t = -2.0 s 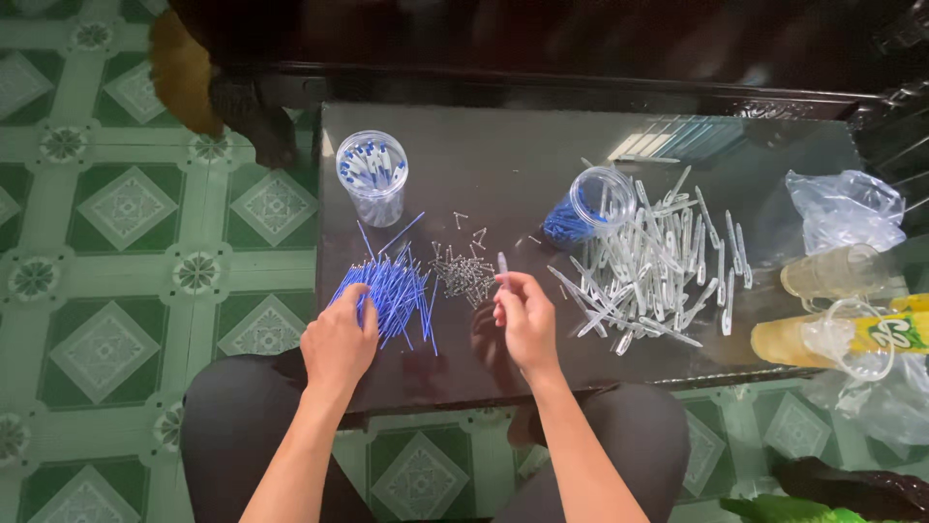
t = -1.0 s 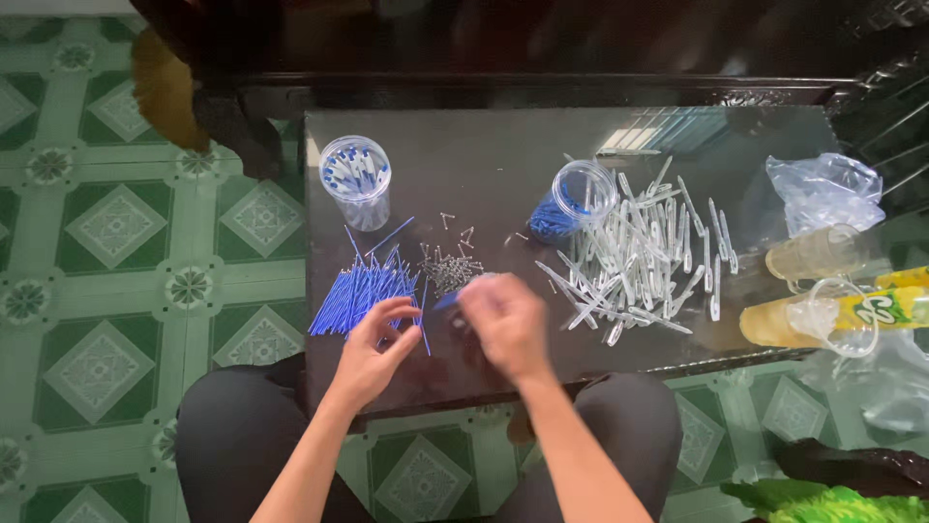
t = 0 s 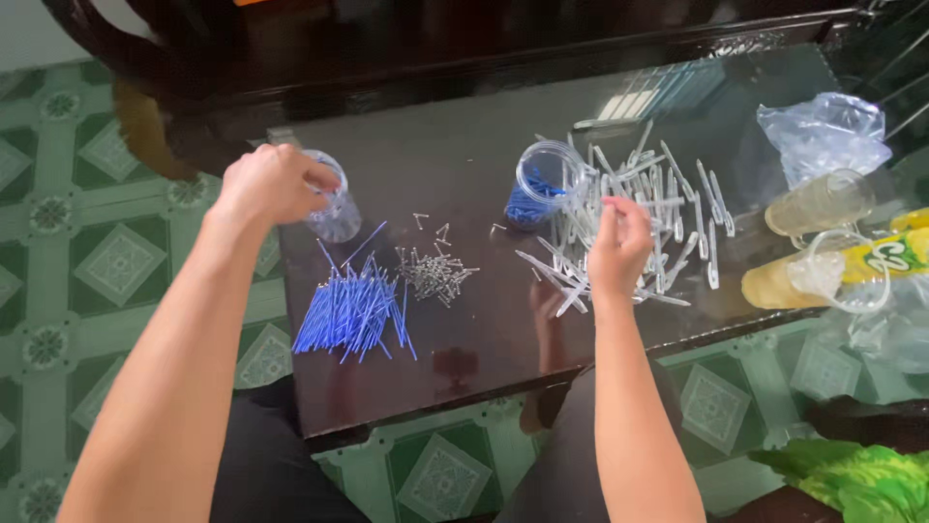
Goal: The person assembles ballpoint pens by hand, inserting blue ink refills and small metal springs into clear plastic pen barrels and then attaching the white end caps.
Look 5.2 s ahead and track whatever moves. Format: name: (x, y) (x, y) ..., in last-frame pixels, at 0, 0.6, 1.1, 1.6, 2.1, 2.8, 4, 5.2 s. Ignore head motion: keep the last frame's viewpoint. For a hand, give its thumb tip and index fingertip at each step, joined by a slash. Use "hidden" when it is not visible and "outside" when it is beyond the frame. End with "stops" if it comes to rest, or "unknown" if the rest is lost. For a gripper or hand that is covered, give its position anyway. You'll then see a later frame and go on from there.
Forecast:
clear plastic pen barrel: hidden (291, 164) (419, 283) (436, 291) (459, 277) hidden hidden hidden
left hand: (321, 200)/(331, 186) (305, 168)/(308, 160) (376, 315)/(380, 314) (390, 312)/(402, 336) (408, 324)/(423, 319) (371, 316)/(376, 310) (374, 319)/(376, 306) (301, 200)/(313, 196)
right hand: (607, 207)/(602, 201) (613, 204)/(600, 199) (452, 261)/(425, 268) (470, 255)/(450, 273) (490, 242)/(467, 261) (451, 288)/(446, 283) (389, 339)/(386, 324) (661, 190)/(662, 170)

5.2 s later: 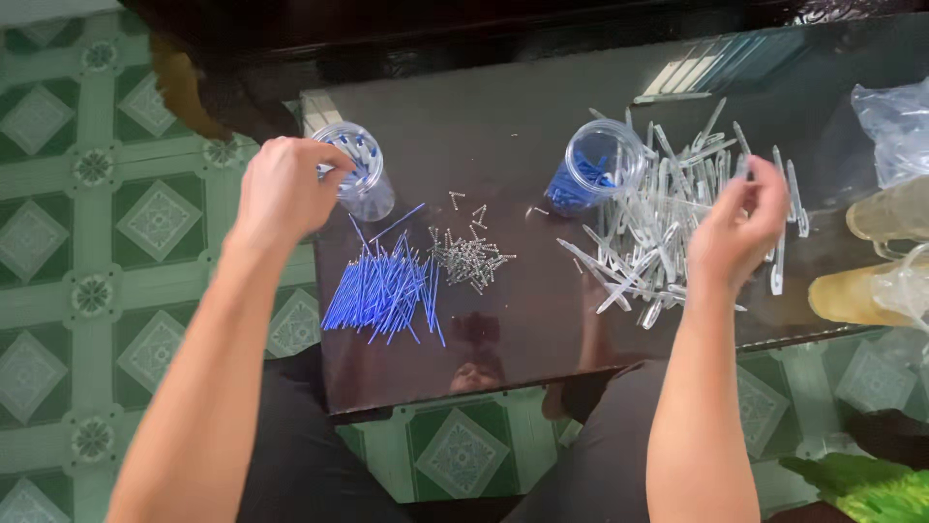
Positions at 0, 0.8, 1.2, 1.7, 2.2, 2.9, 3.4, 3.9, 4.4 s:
clear plastic pen barrel: hidden (372, 191) (469, 282) (465, 277) (482, 269) (516, 253) hidden hidden hidden
blue ink refill: hidden hidden hidden hidden hidden (460, 299) (436, 298) hidden hidden
left hand: (336, 173)/(349, 169) (313, 204)/(316, 193) (427, 306)/(433, 313) (417, 293)/(423, 329) (433, 306)/(447, 296) (444, 316)/(452, 313) (428, 310)/(434, 302) (371, 291)/(371, 287) (356, 297)/(351, 296)
right hand: (742, 184)/(745, 160) (527, 246)/(511, 219) (491, 240)/(482, 270) (485, 251)/(468, 269) (500, 238)/(482, 258) (538, 220)/(517, 237) (461, 274)/(457, 274) (479, 254)/(481, 244) (484, 250)/(484, 248)

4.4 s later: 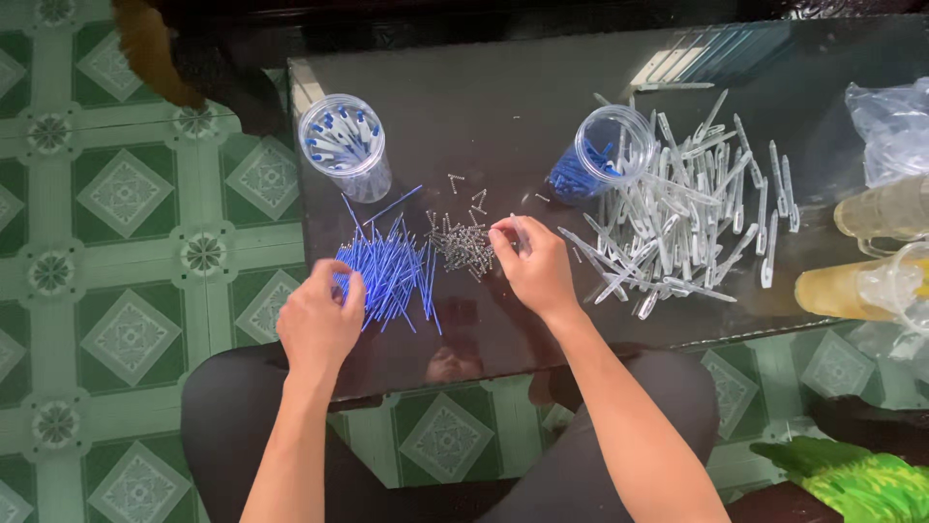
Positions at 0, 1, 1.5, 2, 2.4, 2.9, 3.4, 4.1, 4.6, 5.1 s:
clear plastic pen barrel: hidden hidden hidden hidden (325, 90) (483, 260) (488, 264) (487, 265) (483, 268) (494, 260)
left hand: (355, 281)/(348, 281) (379, 212)/(385, 212) (348, 160)/(361, 143) (349, 157)/(352, 147) (294, 91)/(299, 85) (439, 295)/(440, 284) (437, 295)/(448, 315) (440, 297)/(448, 302) (446, 307)/(454, 324) (443, 306)/(467, 292)
right hand: (490, 235)/(490, 233) (695, 153)/(679, 166) (699, 170)/(710, 153) (700, 163)/(703, 159) (666, 173)/(657, 175) (491, 237)/(467, 258) (490, 239)/(471, 268) (492, 241)/(470, 268) (486, 241)/(468, 272) (496, 236)/(481, 265)

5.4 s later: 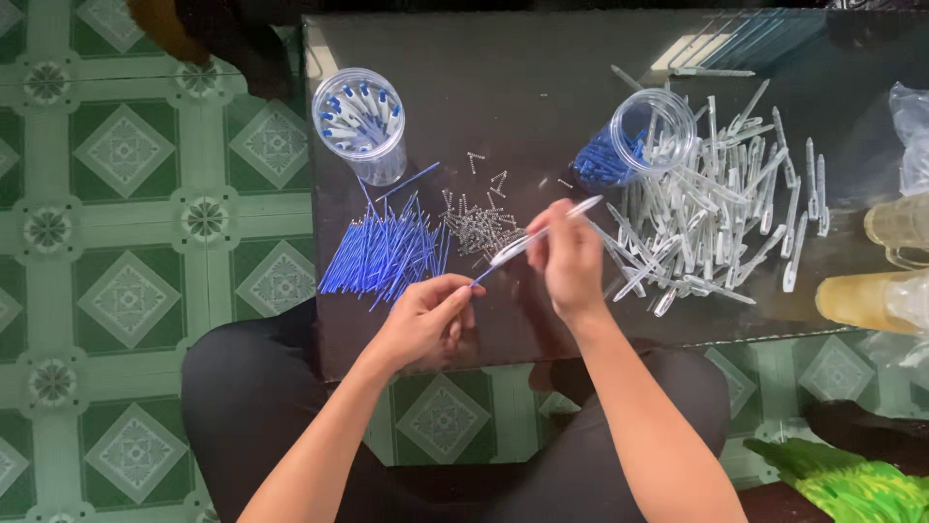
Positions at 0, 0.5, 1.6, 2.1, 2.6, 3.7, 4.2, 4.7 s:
clear plastic pen barrel: hidden hidden hidden hidden hidden (493, 237) (493, 251) (513, 248)
blue ink refill: (483, 275) (458, 267) hidden hidden hidden hidden hidden hidden
left hand: (469, 291)/(482, 296) (450, 277)/(459, 276) (392, 273)/(400, 268) (457, 286)/(442, 265) (346, 132)/(356, 132) (429, 260)/(431, 262) (447, 279)/(448, 285) (443, 286)/(458, 283)
right hand: (562, 203)/(529, 234) (485, 238)/(483, 242) (469, 259)/(466, 243) (481, 257)/(479, 255) (745, 151)/(741, 131) (535, 219)/(497, 215) (524, 224)/(495, 242) (544, 217)/(514, 236)

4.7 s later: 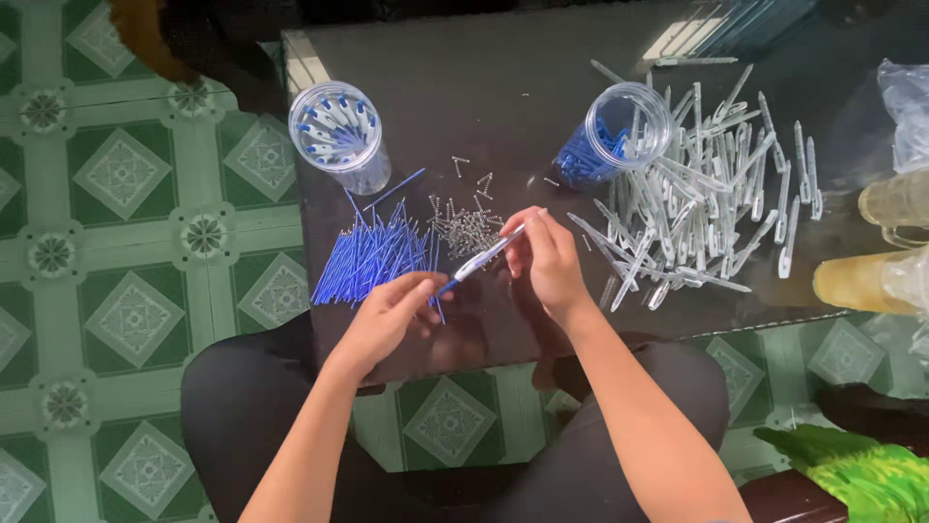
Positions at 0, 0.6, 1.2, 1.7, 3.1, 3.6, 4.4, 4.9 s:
left hand: (430, 288)/(446, 284) (458, 301)/(471, 295) (438, 289)/(447, 285) (382, 267)/(372, 255) (390, 270)/(369, 239) (330, 152)/(339, 139) (347, 158)/(345, 142) (362, 149)/(347, 136)
right hand: (526, 214)/(498, 235) (520, 215)/(494, 238) (468, 253)/(466, 251) (477, 238)/(476, 223) (631, 163)/(634, 165) (707, 158)/(735, 121) (696, 152)/(683, 143) (678, 161)/(698, 134)

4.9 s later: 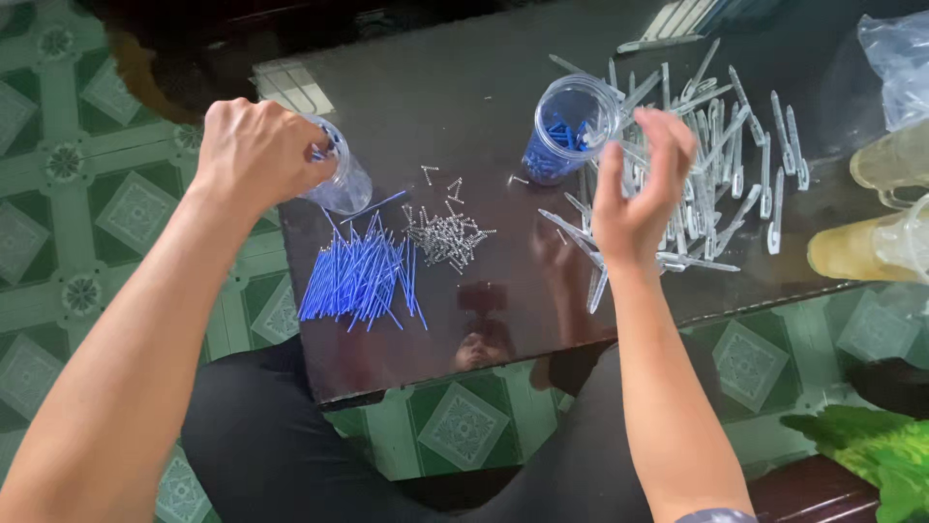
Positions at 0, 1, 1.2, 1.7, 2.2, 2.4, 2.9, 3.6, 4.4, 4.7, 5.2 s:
clear plastic pen barrel: hidden (477, 271) (477, 279) (467, 277) (461, 271) (479, 251) (472, 261) (484, 314) (446, 312) (432, 312) hidden
blue ink refill: hidden hidden hidden hidden hidden (424, 289) (393, 276) (427, 310) hidden hidden hidden
blue pen end plug: hidden hidden hidden hidden hidden hidden hidden hidden hidden (386, 294) (536, 247)
left hand: (327, 164)/(313, 154) (429, 301)/(430, 302) (427, 307)/(427, 307) (412, 300)/(416, 318) (408, 304)/(420, 279) (400, 302)/(414, 295) (371, 294)/(381, 290) (395, 321)/(404, 316) (321, 297)/(332, 279) (387, 304)/(385, 289) (334, 270)/(327, 259)
right hand: (621, 143)/(635, 114) (489, 245)/(466, 268) (489, 251)/(469, 278) (472, 257)/(460, 280) (464, 256)/(460, 265) (490, 230)/(475, 246) (479, 231)/(457, 241) (460, 299)/(451, 289) (402, 264)/(414, 243) (398, 313)/(399, 295) (534, 250)/(538, 248)

